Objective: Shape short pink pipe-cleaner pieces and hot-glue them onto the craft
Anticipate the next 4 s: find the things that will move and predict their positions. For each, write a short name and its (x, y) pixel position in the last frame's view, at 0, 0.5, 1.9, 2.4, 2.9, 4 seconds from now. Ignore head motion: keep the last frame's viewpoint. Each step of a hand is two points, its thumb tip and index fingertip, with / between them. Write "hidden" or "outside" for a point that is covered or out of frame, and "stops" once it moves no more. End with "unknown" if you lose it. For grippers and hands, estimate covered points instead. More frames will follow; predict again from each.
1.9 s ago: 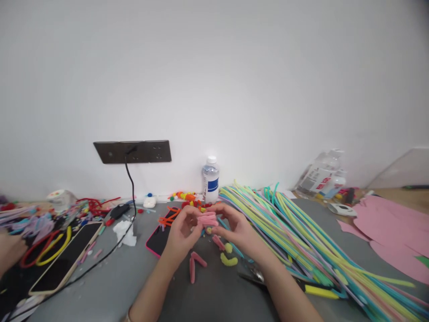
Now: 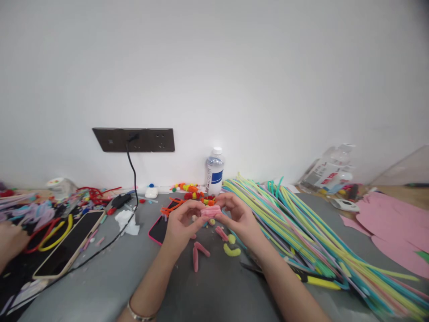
left hand: (208, 215)/(205, 211) (208, 216)/(207, 212) (207, 215)/(206, 212) (206, 215)/(205, 212) (206, 215)/(206, 212) (203, 209)/(202, 202)

